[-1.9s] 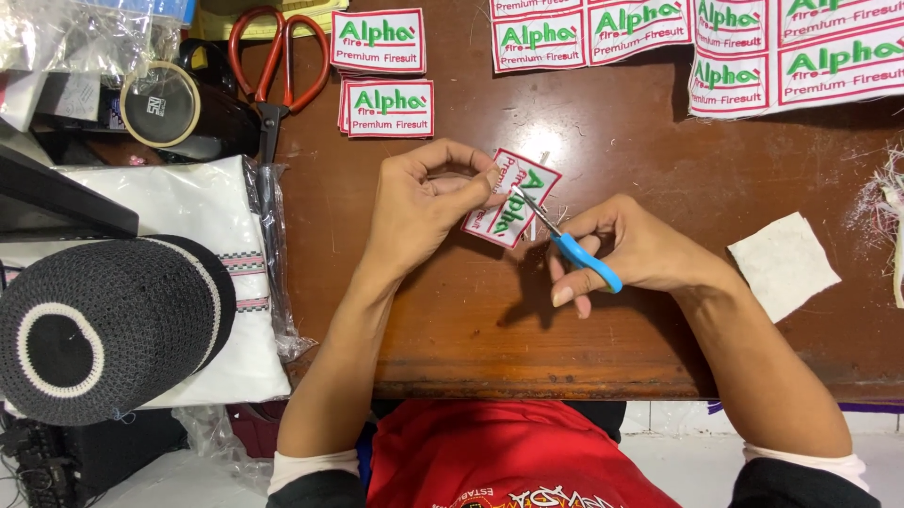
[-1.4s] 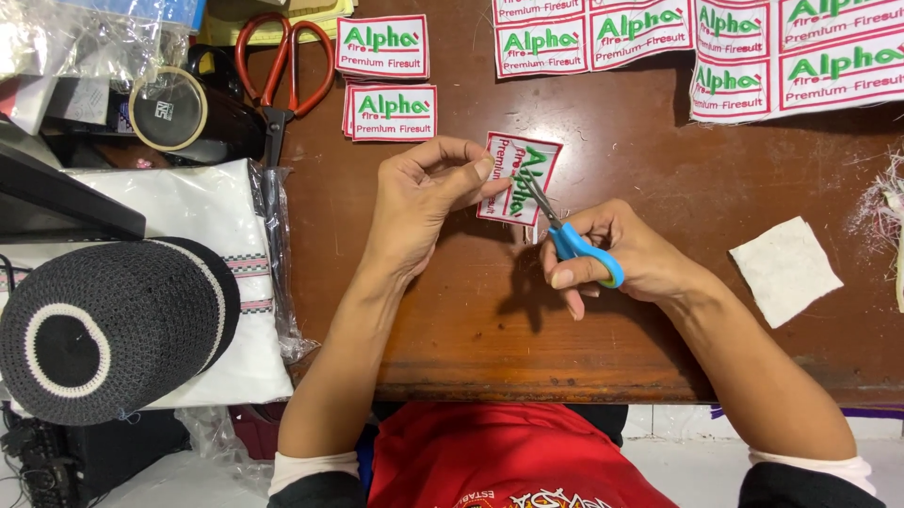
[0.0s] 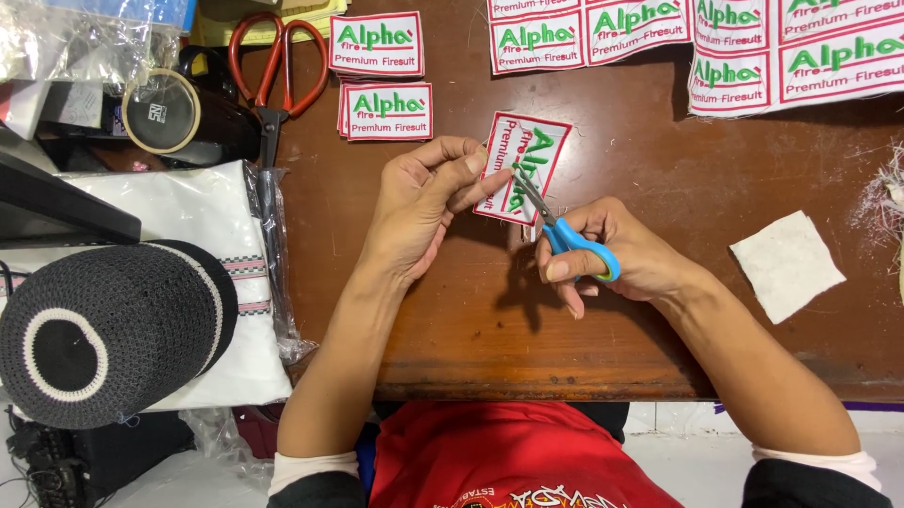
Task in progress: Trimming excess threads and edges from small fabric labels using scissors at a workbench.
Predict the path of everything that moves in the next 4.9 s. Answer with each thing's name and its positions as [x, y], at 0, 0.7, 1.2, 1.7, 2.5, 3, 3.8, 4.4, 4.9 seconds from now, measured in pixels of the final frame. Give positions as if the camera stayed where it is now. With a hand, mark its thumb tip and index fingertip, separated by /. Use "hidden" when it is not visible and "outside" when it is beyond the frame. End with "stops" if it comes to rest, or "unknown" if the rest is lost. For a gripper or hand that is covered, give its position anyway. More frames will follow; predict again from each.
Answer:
small blue-handled scissors: [564, 233] [565, 229] [560, 233] [626, 168] [627, 176] [628, 168] [580, 233] [578, 227] [582, 247]
Alpha fabric label with red border: [521, 168] [523, 170] [521, 168] [555, 198] [566, 197] [564, 196] [554, 202] stops
left hand: [484, 153]/[486, 153] [490, 167]/[489, 162] [486, 165]/[487, 163] [525, 190]/[525, 185] [552, 207]/[538, 154] [525, 174]/[537, 186] [500, 157]/[510, 162] [506, 160]/[513, 165] [496, 151]/[506, 156]
right hand: [544, 279]/[546, 278] [547, 267]/[548, 274] [542, 276]/[554, 283] [571, 179]/[589, 188] [575, 192]/[606, 216] [581, 184]/[592, 191] [560, 279]/[564, 275] [557, 271]/[562, 270] [562, 312]/[568, 292]

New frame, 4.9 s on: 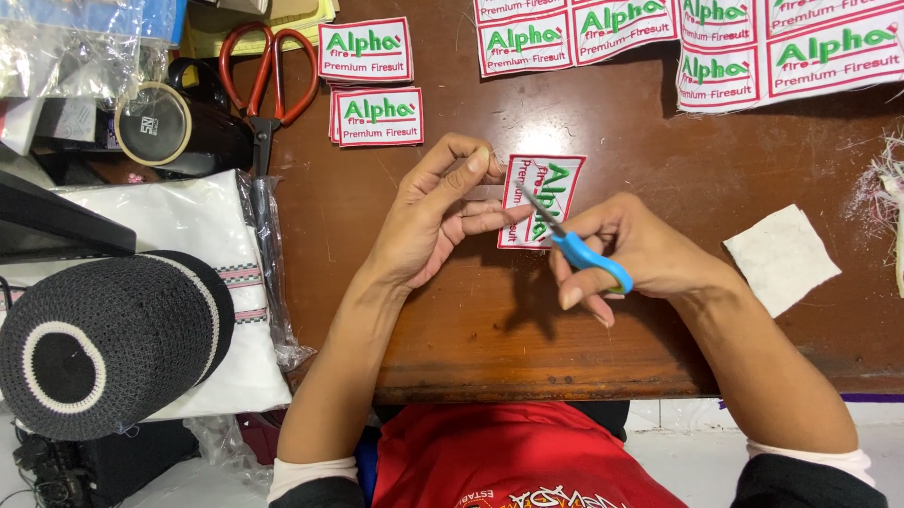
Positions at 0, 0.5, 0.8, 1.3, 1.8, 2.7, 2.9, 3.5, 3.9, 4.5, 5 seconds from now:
small blue-handled scissors: [572, 247] [634, 157] [693, 122] [603, 175] [596, 183] [594, 182] [594, 181] [588, 187] [590, 187] [588, 192] [585, 206]
Alpha fabric label with red border: [540, 200] [570, 186] [618, 138] [544, 216] [535, 208] [532, 217] [529, 216] [522, 209] [526, 195] [523, 196] [523, 184]
left hand: [483, 154]/[494, 159] [507, 174]/[512, 178] [543, 237]/[532, 173] [527, 190]/[528, 167] [524, 188]/[514, 146] [524, 194]/[520, 154] [532, 198]/[526, 149] [525, 191]/[503, 155] [523, 186]/[487, 162] [492, 156]/[496, 147] [526, 186]/[504, 165]
right hand: [554, 312]/[560, 292] [585, 178]/[593, 182] [630, 128]/[647, 149] [553, 208]/[576, 209] [557, 218]/[564, 209] [554, 218]/[557, 207] [552, 213]/[554, 206] [551, 222]/[553, 212] [549, 212]/[553, 205] [549, 215]/[550, 207] [538, 208]/[545, 206]

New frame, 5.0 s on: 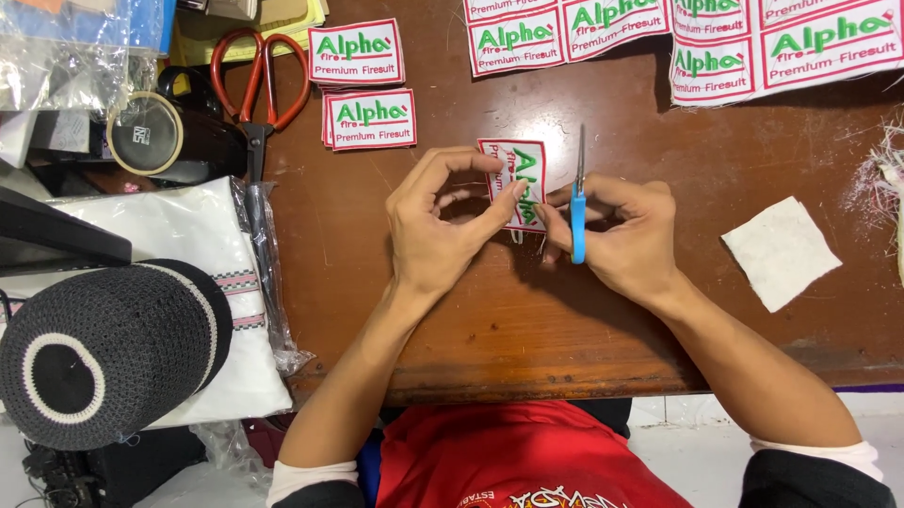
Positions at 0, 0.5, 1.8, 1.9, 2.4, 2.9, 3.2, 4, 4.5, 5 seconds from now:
small blue-handled scissors: [578, 205] [564, 218] [555, 217] [555, 217] [555, 218] [552, 216] [564, 216] [638, 137] [588, 172] [577, 186]
Alpha fabric label with red border: [514, 185] [513, 187] [508, 186] [508, 186] [507, 187] [506, 187] [504, 185] [572, 149] [524, 202] [515, 223]
left hand: [517, 186]/[495, 166] [500, 182]/[494, 170] [492, 177]/[495, 168] [492, 176]/[494, 168] [492, 176]/[495, 168] [492, 177]/[495, 168] [489, 176]/[492, 168] [507, 208]/[509, 188] [507, 175]/[500, 132] [525, 196]/[523, 178]
right hand: [530, 208]/[538, 206] [531, 220]/[542, 214] [527, 259]/[534, 255] [527, 260]/[534, 254] [528, 262]/[535, 257] [522, 258]/[536, 258] [524, 261]/[539, 256] [585, 147]/[600, 144] [543, 198]/[550, 187] [535, 214]/[541, 202]

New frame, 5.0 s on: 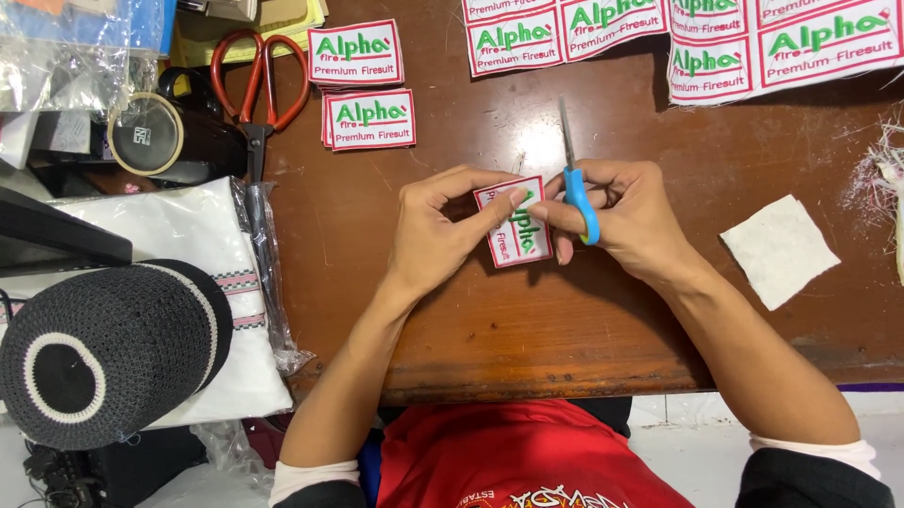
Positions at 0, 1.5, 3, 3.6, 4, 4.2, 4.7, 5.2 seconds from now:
small blue-handled scissors: [575, 185] [557, 221] [592, 172] [599, 167] [543, 234] [543, 232] [544, 231] [535, 234]
Alpha fabric label with red border: [514, 222] [493, 188] [504, 199] [525, 202] [513, 180] [516, 182] [516, 176] [522, 181]
left hand: [524, 195]/[521, 177] [483, 165]/[484, 150] [493, 170]/[498, 151] [512, 187]/[507, 150] [496, 172]/[494, 138] [499, 177]/[499, 141] [493, 183]/[507, 152] [496, 182]/[502, 149]
right hand: [534, 212]/[539, 201] [537, 266]/[544, 262] [546, 198]/[554, 189] [545, 194]/[556, 184] [517, 282]/[522, 268] [517, 278]/[523, 268] [519, 276]/[529, 271] [509, 286]/[518, 268]

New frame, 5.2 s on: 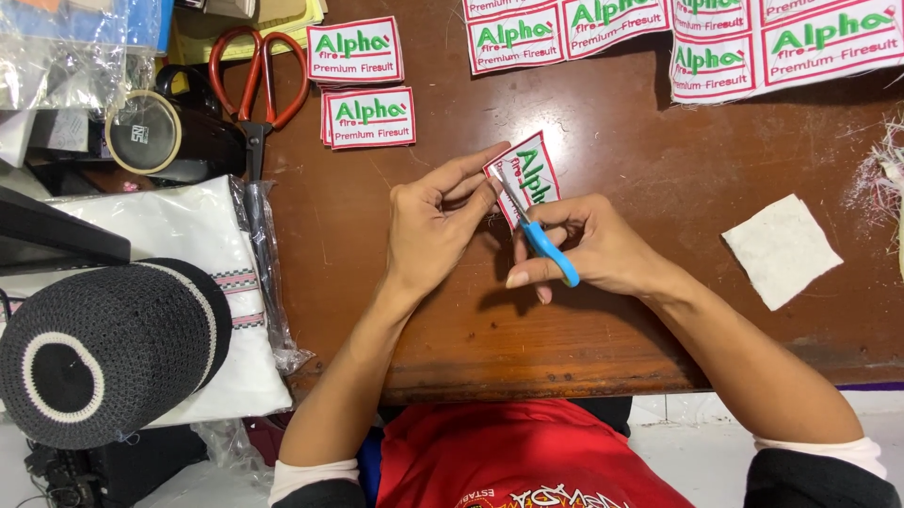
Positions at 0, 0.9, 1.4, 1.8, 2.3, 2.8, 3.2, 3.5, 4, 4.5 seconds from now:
small blue-handled scissors: [535, 234] [551, 225] [552, 221] [554, 222] [552, 220] [549, 219] [542, 223] [541, 223] [535, 227] [542, 223]
right hand: [509, 286]/[518, 268] [522, 271]/[530, 259] [523, 266]/[534, 256] [525, 270]/[533, 259] [524, 267]/[533, 260] [521, 264]/[528, 251] [516, 269]/[519, 250] [516, 270]/[518, 249] [511, 276]/[517, 260] [520, 269]/[519, 254]

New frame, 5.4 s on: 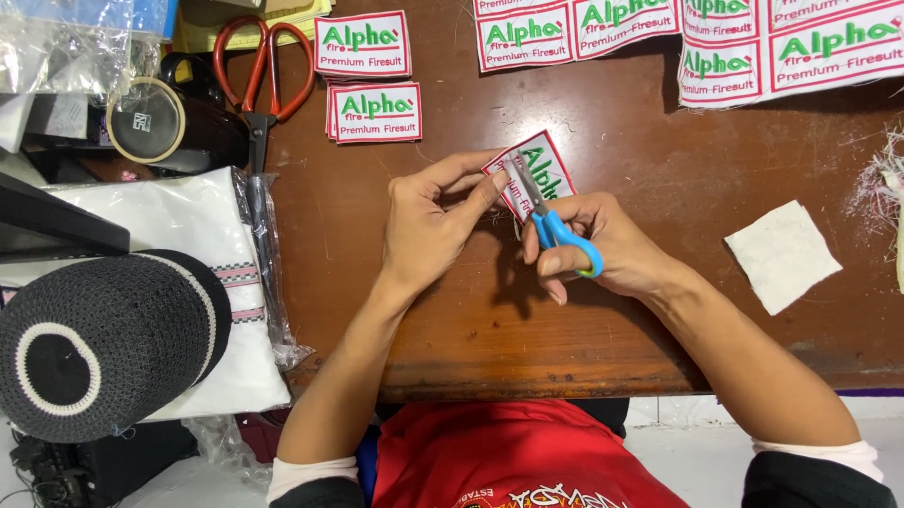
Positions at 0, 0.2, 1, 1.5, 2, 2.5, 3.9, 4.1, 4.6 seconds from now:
small blue-handled scissors: [552, 227] [544, 230] [597, 194] [595, 180] [586, 184] [559, 242] [609, 181] [623, 162] [604, 178]
Alpha fabric label with red border: [530, 179] [531, 178] [527, 181] [539, 206] [535, 209] [531, 186] [543, 198] [565, 169] [552, 184]
left hand: [500, 176]/[507, 153] [502, 178]/[508, 153] [503, 175]/[504, 144] [524, 192]/[521, 149] [514, 180]/[516, 180] [492, 154]/[496, 156] [504, 174]/[509, 174] [518, 178]/[517, 175] [534, 188]/[516, 162]
right hand: [529, 271]/[525, 259] [513, 276]/[519, 264] [551, 226]/[556, 214] [554, 203]/[565, 203] [550, 205]/[559, 205] [529, 295]/[545, 279] [559, 205]/[568, 184] [585, 175]/[593, 174] [567, 194]/[575, 192]

